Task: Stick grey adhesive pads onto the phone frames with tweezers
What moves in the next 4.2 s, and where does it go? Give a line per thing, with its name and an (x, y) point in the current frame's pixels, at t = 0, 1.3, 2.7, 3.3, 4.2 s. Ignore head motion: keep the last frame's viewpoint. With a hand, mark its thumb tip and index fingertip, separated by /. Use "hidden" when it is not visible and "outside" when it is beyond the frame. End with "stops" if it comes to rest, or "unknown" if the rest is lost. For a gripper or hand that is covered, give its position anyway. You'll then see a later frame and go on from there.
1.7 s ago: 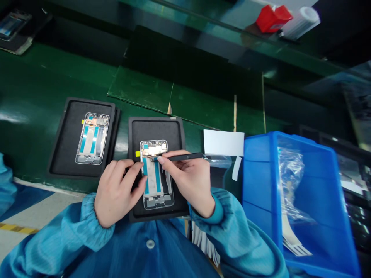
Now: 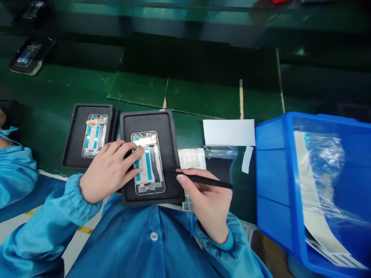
black tweezers: (204, 180) (203, 201) (221, 202) (219, 202) (255, 219)
black tray with phone frame: (150, 158) hidden (214, 70) stops
right hand: (178, 174)/(182, 171) (177, 194)/(184, 192) (205, 197)/(205, 193) (204, 198)/(205, 194) (222, 209)/(228, 207)

